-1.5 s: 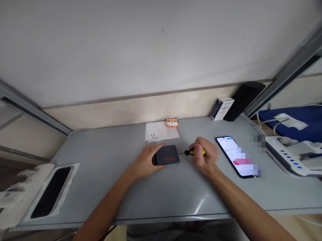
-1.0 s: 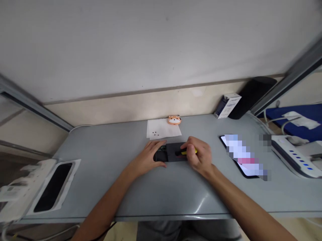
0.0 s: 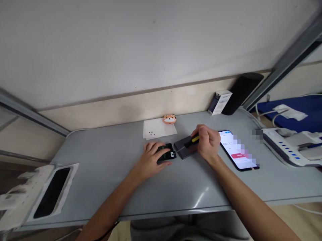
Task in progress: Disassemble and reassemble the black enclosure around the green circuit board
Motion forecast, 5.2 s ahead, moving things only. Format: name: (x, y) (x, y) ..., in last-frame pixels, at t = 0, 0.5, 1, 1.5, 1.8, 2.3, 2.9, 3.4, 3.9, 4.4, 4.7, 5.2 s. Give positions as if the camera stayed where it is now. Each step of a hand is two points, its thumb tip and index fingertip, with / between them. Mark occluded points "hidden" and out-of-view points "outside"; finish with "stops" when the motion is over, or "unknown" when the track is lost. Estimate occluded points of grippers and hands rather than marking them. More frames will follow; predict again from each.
black and yellow screwdriver: (191, 141) (190, 137) (188, 137) (165, 137) (165, 137) (169, 134) (191, 120) (199, 119) (220, 113) (190, 139) (186, 136) (184, 137)
black enclosure cover with red lettering: (186, 147) (189, 146) (189, 146) (189, 146) (189, 146) (189, 146) (189, 146) (189, 146) (189, 146) (186, 148) (184, 145) (180, 143)
black enclosure base tray: (164, 154) (161, 153) (161, 153) (163, 154) (163, 154) (163, 154) (161, 152) (161, 152) (161, 145) (160, 147) stops
green circuit board: (168, 151) (166, 151) (166, 151) (166, 151) (166, 151) (166, 151) (166, 151) (166, 151) (165, 144) (174, 166) (171, 165) (171, 165)
left hand: (170, 161)/(170, 151) (162, 134)/(161, 139) (157, 135)/(155, 142) (154, 144)/(156, 148) (154, 145)/(156, 149) (155, 145)/(156, 146) (161, 131)/(162, 133) (164, 134)/(165, 131) (166, 153)/(166, 136) (177, 177)/(177, 163) (150, 140)/(148, 148) (150, 145)/(151, 149)
right hand: (200, 126)/(191, 139) (203, 123)/(192, 134) (200, 124)/(188, 134) (167, 126)/(166, 137) (169, 126)/(167, 136) (176, 123)/(171, 133) (202, 108)/(194, 117) (213, 106)/(202, 115) (219, 94)/(219, 107) (188, 149)/(184, 142) (182, 145)/(182, 139) (178, 144)/(179, 140)

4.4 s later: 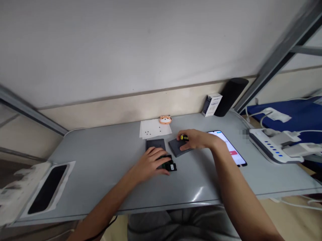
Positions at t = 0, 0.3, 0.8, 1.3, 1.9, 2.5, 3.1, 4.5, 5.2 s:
black and yellow screwdriver: (184, 138) (180, 136) (178, 137) (174, 131) (182, 166) (177, 144) (180, 143) (183, 164) (171, 144)
black enclosure cover with red lettering: (180, 147) (177, 144) (174, 142) (169, 142) stops
green circuit board: (169, 164) (166, 163) (166, 163) (166, 163) (165, 163) (165, 163) (165, 163) (166, 163) (160, 143)
left hand: (171, 174)/(171, 161) (145, 139)/(144, 147) (146, 144)/(147, 148) (144, 141)/(146, 143) (134, 137)/(137, 140) (127, 138)/(134, 135) (129, 147)/(131, 150) (132, 135)/(129, 147) (139, 144)/(143, 143)
right hand: (181, 148)/(179, 141) (176, 145)/(176, 139) (173, 143)/(174, 140) (167, 127)/(166, 129) (168, 167)/(166, 160) (170, 141)/(169, 142) (174, 141)/(172, 142) (172, 166)/(171, 160) (166, 149)/(160, 142)

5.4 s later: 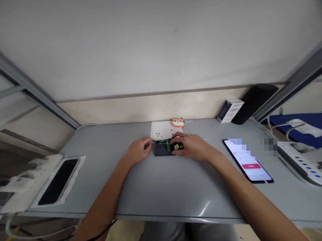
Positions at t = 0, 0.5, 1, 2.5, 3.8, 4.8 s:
black and yellow screwdriver: (180, 146) (180, 150) (181, 151) (190, 131) (189, 130) (190, 133)
left hand: (151, 144)/(155, 142) (153, 147)/(156, 146) (154, 146)/(157, 145) (173, 155)/(174, 139) (170, 156)/(173, 146) (165, 141)/(165, 142)
right hand: (174, 151)/(170, 146) (172, 153)/(169, 147) (172, 153)/(171, 148) (190, 121)/(189, 130) (194, 119)/(190, 130) (194, 119)/(188, 132)

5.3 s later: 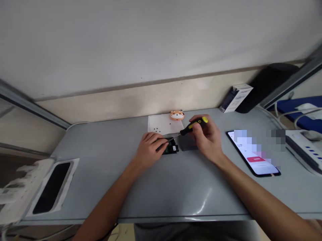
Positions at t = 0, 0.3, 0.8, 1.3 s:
black and yellow screwdriver: (190, 128) (187, 130) (185, 131) (177, 127)
left hand: (167, 141)/(167, 143) (170, 150)/(170, 136) (169, 151)/(172, 139) (170, 152)/(169, 145)
right hand: (193, 122)/(189, 123) (185, 124)/(185, 126) (181, 127)/(183, 129) (167, 126)/(177, 128)

